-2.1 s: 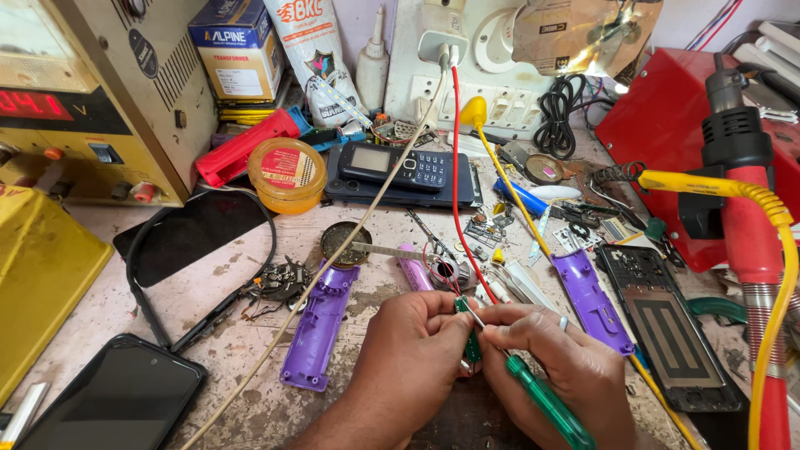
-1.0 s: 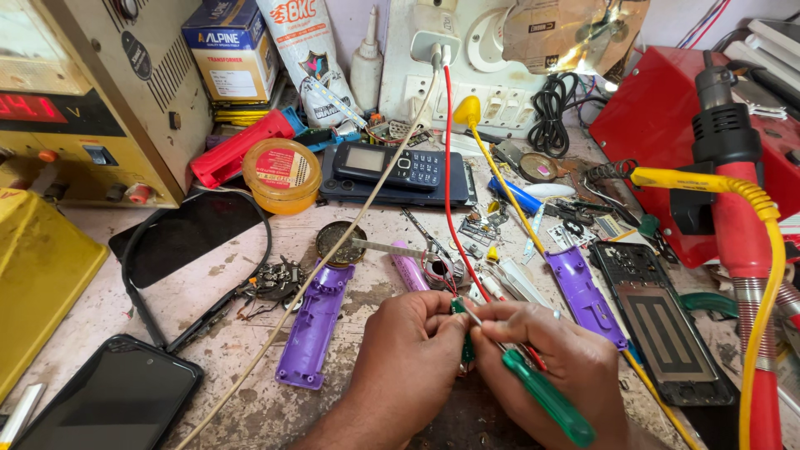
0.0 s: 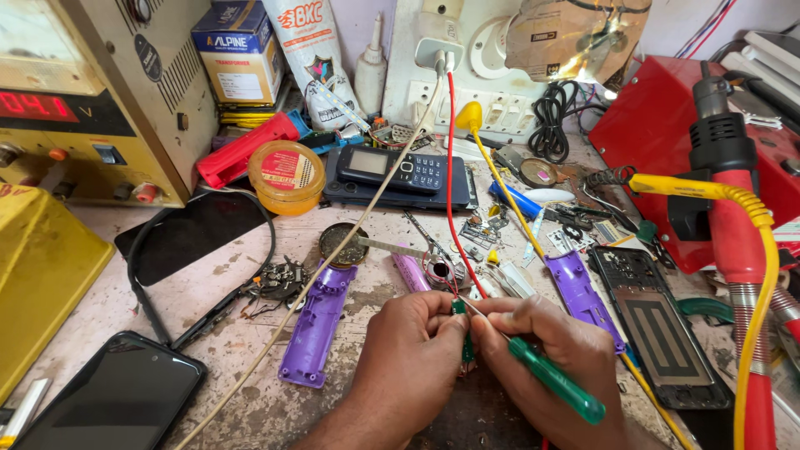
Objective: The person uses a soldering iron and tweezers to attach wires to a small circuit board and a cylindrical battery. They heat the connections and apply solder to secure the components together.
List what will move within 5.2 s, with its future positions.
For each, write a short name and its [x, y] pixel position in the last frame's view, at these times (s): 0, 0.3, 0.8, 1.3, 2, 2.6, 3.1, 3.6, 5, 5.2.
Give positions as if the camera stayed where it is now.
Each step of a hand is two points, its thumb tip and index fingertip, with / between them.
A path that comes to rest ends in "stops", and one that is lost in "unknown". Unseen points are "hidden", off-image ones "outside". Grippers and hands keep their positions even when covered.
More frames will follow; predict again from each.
green-handled screwdriver: [534, 361] [530, 370] [535, 369] [535, 371] [536, 378] [541, 361] [546, 357] [547, 357] [533, 368] [534, 370]

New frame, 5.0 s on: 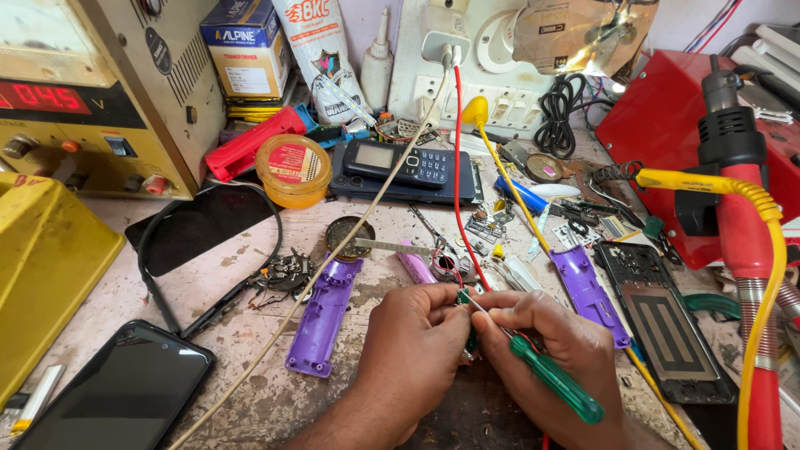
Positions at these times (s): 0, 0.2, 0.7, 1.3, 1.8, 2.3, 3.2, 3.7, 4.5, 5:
green-handled screwdriver: [535, 360] [537, 362] [532, 357] [559, 337] [570, 271] [565, 273] [568, 285] [562, 306] [549, 324] [550, 318]
left hand: [468, 310]/[484, 306] [469, 310]/[484, 308] [466, 310]/[485, 310] [473, 305]/[491, 311] [474, 321]/[483, 325] [478, 324]/[482, 336] [473, 320]/[485, 331] [473, 318]/[484, 322] [470, 320]/[479, 330] [472, 321]/[482, 329]
right hand: [483, 323]/[499, 320] [484, 328]/[493, 322] [482, 327]/[491, 321] [493, 309]/[498, 302] [516, 294]/[505, 289] [510, 300]/[502, 292] [504, 309]/[500, 300] [499, 313]/[499, 304] [491, 323]/[493, 311] [491, 320]/[490, 310]

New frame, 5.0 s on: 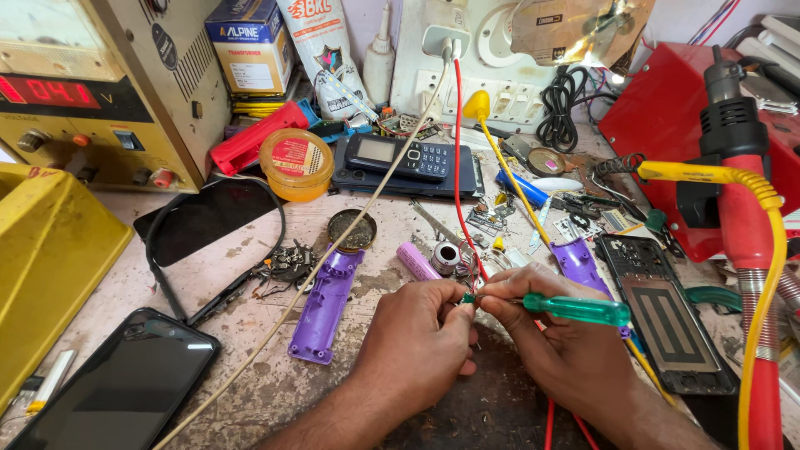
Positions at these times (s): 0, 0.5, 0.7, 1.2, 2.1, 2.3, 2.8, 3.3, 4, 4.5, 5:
green-handled screwdriver: [550, 305] [557, 300] [559, 295] [550, 309] [555, 317] [558, 309] [560, 308] [558, 305] [538, 323] [526, 323] [569, 332]
small green circuit board: [468, 300] [470, 301] [471, 300] [469, 303] [470, 301] [469, 300] [470, 300] [470, 300] [468, 292] [473, 301] [473, 284]
pink cylindrical battery: [418, 264] [418, 264] [418, 264] [418, 264] [418, 264] [418, 264] [418, 264] [418, 264] [418, 264] [418, 264] [407, 248]
left hand: [472, 307]/[483, 316] [472, 307]/[482, 317] [474, 306]/[483, 314] [475, 310]/[484, 313] [473, 310]/[482, 317] [473, 306]/[484, 313] [474, 307]/[483, 313] [474, 307]/[486, 311] [467, 310]/[486, 299] [473, 314]/[495, 302] [466, 280]/[489, 275]
right hand: [491, 307]/[490, 297] [494, 307]/[491, 298] [498, 302]/[494, 293] [488, 308]/[487, 296] [491, 310]/[491, 295] [493, 307]/[489, 295] [492, 306]/[488, 294] [494, 306]/[492, 295] [495, 293]/[487, 270] [478, 288]/[479, 275] [510, 315]/[502, 293]

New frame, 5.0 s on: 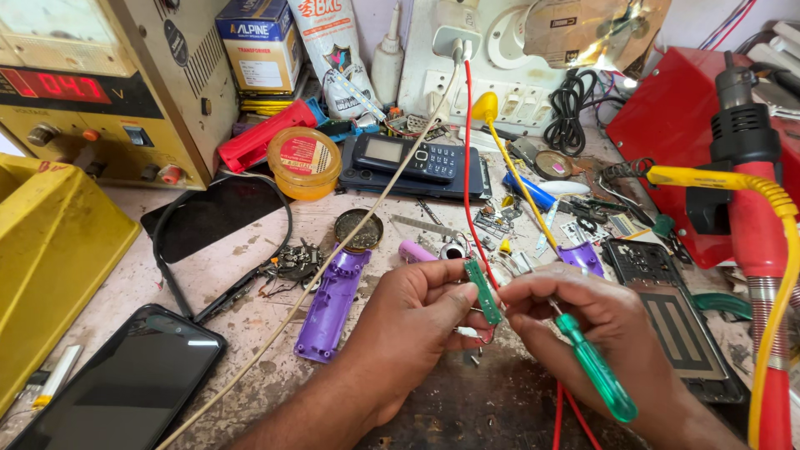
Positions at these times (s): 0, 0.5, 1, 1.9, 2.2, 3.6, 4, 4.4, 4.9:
green-handled screwdriver: [579, 341] [588, 326] [583, 348] [590, 366] [607, 337] [539, 303] stops
small green circuit board: [482, 291] [493, 283] [492, 300] [490, 286] [497, 274] [446, 246] [441, 243] stops
pink cylindrical battery: [418, 254] [419, 251] [426, 255] hidden hidden [453, 278] [448, 291] stops
left hand: [475, 287]/[498, 282] [465, 273]/[484, 287] [471, 275]/[493, 269] [469, 276]/[495, 250] [467, 269]/[486, 273] [451, 259]/[439, 239] [448, 259]/[430, 243] [449, 256]/[431, 239] [453, 254]/[431, 237]
right hand: [518, 323]/[511, 300] [512, 315]/[510, 293] [501, 334]/[512, 310] [504, 324]/[523, 299] [532, 296]/[533, 281] [477, 278]/[480, 239] [476, 268]/[481, 237] [474, 262]/[478, 231] [476, 261]/[481, 228]

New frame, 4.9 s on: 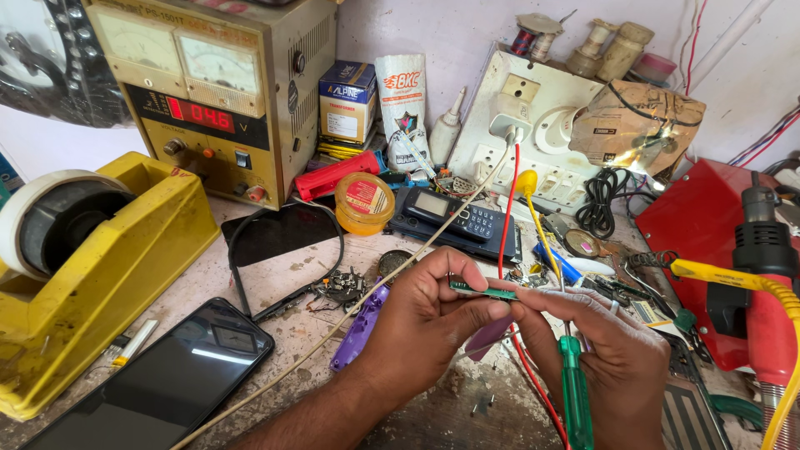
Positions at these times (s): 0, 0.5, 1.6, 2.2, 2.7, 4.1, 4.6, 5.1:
green-handled screwdriver: [571, 364] [570, 365] [582, 342] [580, 356] [560, 371] [572, 282] [573, 298] [566, 295]
small green circuit board: [484, 291] [486, 294] [485, 293] [484, 281] [502, 286] [473, 272] [474, 278] [459, 273]
pink cylindrical battery: [488, 337] [488, 338] [481, 348] [484, 339] [477, 352] [481, 345] [483, 341] [470, 323]
left hand: [496, 307]/[479, 288] [494, 306]/[479, 289] [484, 293]/[498, 268] [497, 306]/[478, 236] [494, 301]/[504, 245] [472, 297]/[472, 225] [474, 297]/[476, 258] [475, 286]/[457, 269]
right hand: [517, 317]/[525, 289] [520, 319]/[528, 292] [526, 309]/[520, 298] [513, 319]/[518, 303] [499, 333]/[509, 314] [554, 336]/[577, 292] [558, 331]/[567, 307] [551, 356]/[575, 365]

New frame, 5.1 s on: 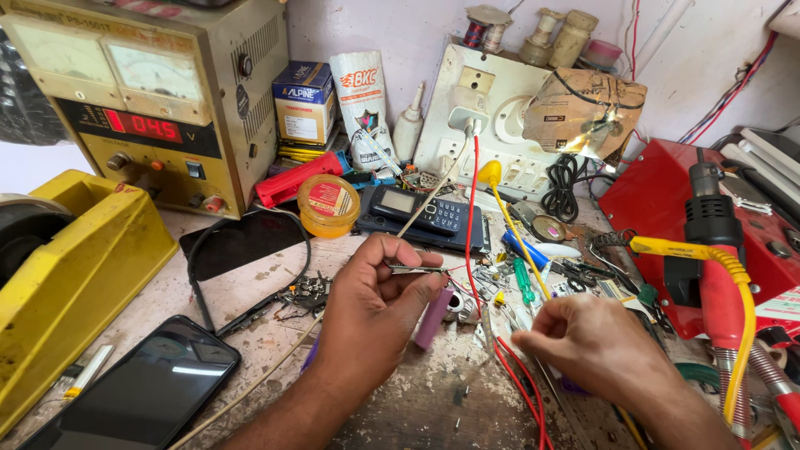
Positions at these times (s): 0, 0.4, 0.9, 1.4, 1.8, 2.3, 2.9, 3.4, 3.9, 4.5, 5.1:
small green circuit board: [419, 269] [425, 269] [436, 288] [456, 301] [446, 298] [437, 287] [443, 291] [442, 293] [446, 300] [447, 309] [450, 312]
pink cylindrical battery: [432, 318] [440, 308] [444, 335] [471, 347] [451, 342] [445, 338] [449, 340] [447, 340] [448, 343] [455, 354] [460, 357]
long metal tweezers: [548, 379] [542, 376] [574, 299] [449, 359] [511, 344] [605, 321] [613, 348] [609, 365] [615, 367] [627, 355] [630, 332]
left hand: [436, 280]/[416, 265] [437, 285]/[433, 267] [450, 308]/[443, 281] [469, 324]/[477, 292] [461, 318]/[460, 285] [454, 308]/[452, 285] [455, 309]/[442, 283] [454, 308]/[437, 286] [454, 311]/[440, 295] [460, 318]/[444, 305] [460, 321]/[447, 306]
right hand: [519, 342]/[542, 348] [525, 350]/[534, 332] [602, 267]/[586, 241] [493, 334]/[493, 302] [519, 307]/[526, 282] [536, 319]/[551, 301] [506, 329]/[520, 309] [503, 326]/[512, 315] [501, 327]/[505, 320] [517, 342]/[513, 321] [525, 333]/[529, 319]

